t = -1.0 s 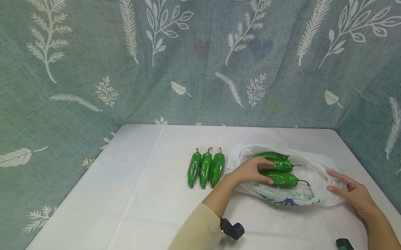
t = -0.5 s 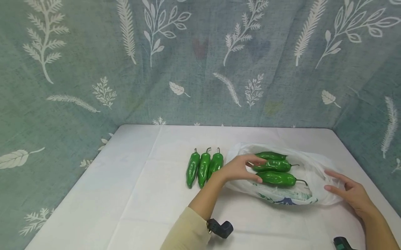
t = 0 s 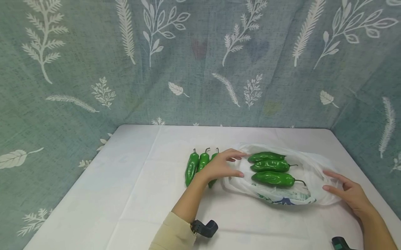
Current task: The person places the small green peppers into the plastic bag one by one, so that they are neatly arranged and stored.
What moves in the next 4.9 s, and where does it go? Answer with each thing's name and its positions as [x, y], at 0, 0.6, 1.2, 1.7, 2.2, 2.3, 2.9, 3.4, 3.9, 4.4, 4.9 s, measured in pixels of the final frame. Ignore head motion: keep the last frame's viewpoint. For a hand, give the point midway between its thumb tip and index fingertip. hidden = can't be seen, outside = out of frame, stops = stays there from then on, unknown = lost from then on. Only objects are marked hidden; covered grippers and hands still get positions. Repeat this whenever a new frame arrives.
small green pepper: [191, 167] [191, 167] [191, 167] [193, 164] [194, 165] [194, 164] [191, 160] [189, 158] [195, 162] [208, 158] [222, 158]
left hand: [237, 164] [210, 159] [190, 157] [187, 159] [190, 162] [190, 162] [185, 163] [181, 160] [190, 162] [202, 159] [216, 158]

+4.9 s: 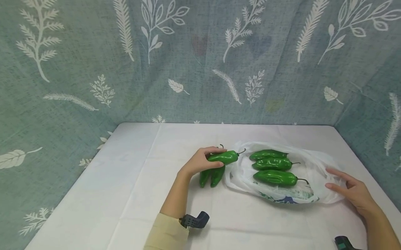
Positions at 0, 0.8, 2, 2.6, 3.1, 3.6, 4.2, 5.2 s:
small green pepper: [223, 158] [252, 159] [281, 185] [280, 189] [277, 188] stops
left hand: [217, 157] [246, 159] [276, 185] [274, 185] [264, 182] [249, 173] [228, 165] [213, 164]

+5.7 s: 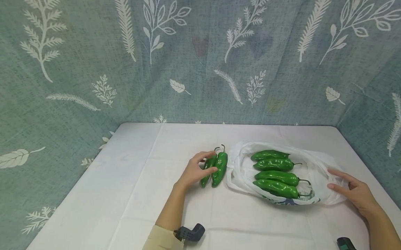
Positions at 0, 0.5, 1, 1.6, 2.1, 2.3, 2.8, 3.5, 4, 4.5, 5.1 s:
small green pepper: [208, 167] [208, 167] [208, 167] [208, 161] [208, 157] [208, 157] [213, 157] [228, 149] [239, 148] [252, 149] [272, 156]
left hand: [208, 160] [206, 160] [204, 158] [202, 160] [202, 157] [202, 156] [207, 156] [222, 148] [231, 148] [244, 149] [264, 156]

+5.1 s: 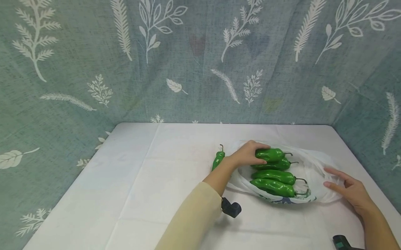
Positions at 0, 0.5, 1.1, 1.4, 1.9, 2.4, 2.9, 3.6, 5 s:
left hand: [261, 155] [266, 155] [265, 152] [262, 154] [255, 151] [245, 147] [230, 146] [216, 150] [209, 159]

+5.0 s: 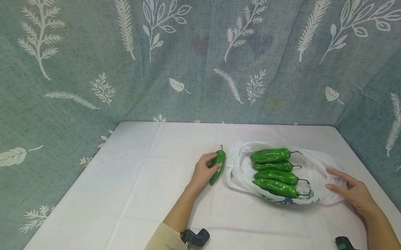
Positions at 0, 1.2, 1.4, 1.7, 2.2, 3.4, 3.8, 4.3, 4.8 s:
small green pepper: [217, 166] [214, 162] [214, 160] [214, 158] [217, 155] [244, 145] [258, 149] [274, 160] [279, 167]
left hand: [212, 158] [209, 160] [207, 159] [206, 156] [211, 154] [236, 145] [249, 149] [263, 159] [268, 165]

